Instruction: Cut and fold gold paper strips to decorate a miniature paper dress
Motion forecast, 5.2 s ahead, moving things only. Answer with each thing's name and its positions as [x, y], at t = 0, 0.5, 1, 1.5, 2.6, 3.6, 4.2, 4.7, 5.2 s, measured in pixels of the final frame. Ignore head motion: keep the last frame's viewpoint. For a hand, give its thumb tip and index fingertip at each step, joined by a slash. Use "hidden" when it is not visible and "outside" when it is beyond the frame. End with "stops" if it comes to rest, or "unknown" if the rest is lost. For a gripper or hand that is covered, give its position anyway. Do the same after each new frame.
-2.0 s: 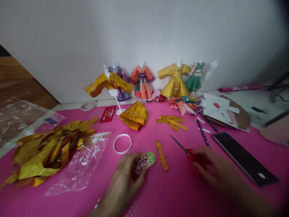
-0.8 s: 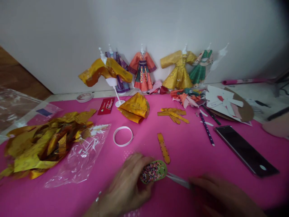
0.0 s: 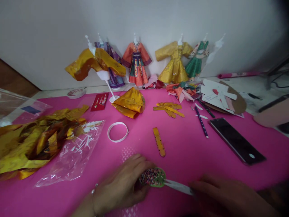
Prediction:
red-handled scissors: [193, 192] [197, 188] [196, 187] [192, 186] [188, 183] [186, 184] [187, 183] [190, 184] [191, 183]
small oval tray of colorful beads: [152, 177] [153, 175] [152, 173] stops
left hand: [143, 183]/[159, 170] [144, 181]/[158, 166] [145, 178]/[156, 165] [146, 179]/[156, 165] [146, 178]/[156, 165] [146, 177]/[157, 165] [144, 176]/[157, 165] stops
right hand: [211, 198]/[191, 191] [213, 193]/[196, 191] [212, 191]/[196, 192] [208, 190]/[191, 190] [207, 189]/[188, 188] [203, 187]/[187, 188] [205, 189]/[189, 189] [208, 191]/[191, 191] [209, 189]/[192, 189]

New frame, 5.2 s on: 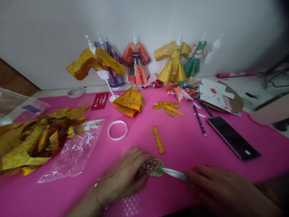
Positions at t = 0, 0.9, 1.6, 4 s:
red-handled scissors: [189, 178] [192, 177] [187, 177] [170, 171]
left hand: [143, 173]/[155, 161] [147, 173]/[156, 161] [146, 174]/[155, 160] [145, 162]/[141, 172]
right hand: [205, 183]/[189, 183] [205, 182]/[191, 184] [201, 182]/[187, 184] [179, 176]/[168, 171]

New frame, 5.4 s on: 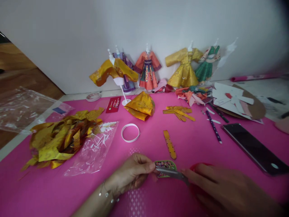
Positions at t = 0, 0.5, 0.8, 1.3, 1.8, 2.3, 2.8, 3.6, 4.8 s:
red-handled scissors: [185, 178] [185, 178] [186, 178] [186, 178] [186, 179] [187, 179] [206, 167] [197, 167] [196, 167]
left hand: [157, 165]/[156, 177] [157, 166]/[156, 177] [156, 164]/[157, 175] [157, 165]/[157, 175] [158, 166]/[157, 176] [157, 162]/[156, 175] [160, 161]/[160, 161] [168, 186]/[168, 168] [168, 188]/[169, 169]
right hand: [196, 187]/[183, 178] [198, 188]/[183, 179] [198, 185]/[183, 178] [199, 186]/[184, 179] [198, 185]/[183, 180] [200, 185]/[185, 180] [217, 172]/[203, 167] [205, 172]/[193, 168] [203, 172]/[193, 168]

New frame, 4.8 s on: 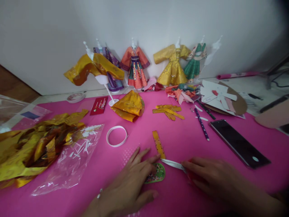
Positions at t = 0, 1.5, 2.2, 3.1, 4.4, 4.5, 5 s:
red-handled scissors: [185, 168] [191, 182] [179, 156] [180, 155] [179, 154] [179, 154] [167, 175]
small oval tray of colorful beads: [154, 173] [153, 172] [152, 171] [148, 163] [148, 168] [148, 168] [153, 175]
left hand: [156, 196]/[158, 174] [148, 184]/[156, 173] [144, 179]/[156, 168] [145, 175]/[155, 173] [145, 180]/[150, 172] [145, 178]/[149, 172] [143, 174]/[141, 179]
right hand: [192, 173]/[182, 170] [202, 190]/[189, 186] [184, 160]/[176, 152] [183, 160]/[177, 151] [182, 159]/[177, 151] [182, 159]/[176, 151] [179, 183]/[165, 171]

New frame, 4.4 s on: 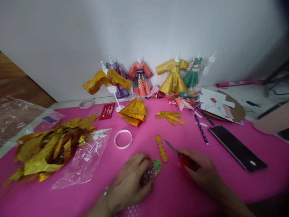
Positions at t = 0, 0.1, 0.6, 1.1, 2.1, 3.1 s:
red-handled scissors: [180, 156] [180, 156] [169, 174] [167, 167] [181, 187] [173, 209]
small oval tray of colorful beads: [151, 170] [151, 170] [158, 177] stops
left hand: [150, 179]/[154, 171] [149, 177]/[153, 171] [147, 173]/[146, 178] [150, 175]/[149, 181] [149, 169]/[153, 162] [153, 186]/[162, 167]
right hand: [183, 160]/[178, 152] [183, 160]/[178, 152] [180, 181]/[168, 171] [174, 180]/[166, 165] [187, 201]/[176, 179] outside/[161, 197]

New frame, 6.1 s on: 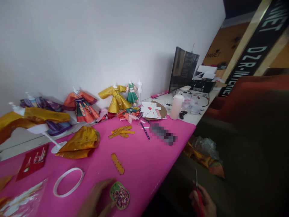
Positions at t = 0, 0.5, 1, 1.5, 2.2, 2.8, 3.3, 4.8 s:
red-handled scissors: [197, 192] [195, 184] [195, 183] [162, 193] [142, 179] [145, 177] [143, 188] [135, 193]
right hand: [194, 190]/[193, 184] [191, 182]/[191, 176] [192, 181]/[190, 174] [156, 195]/[153, 180] [138, 188]/[134, 176] [142, 186]/[137, 176] [153, 189]/[140, 189] [141, 192]/[134, 196]

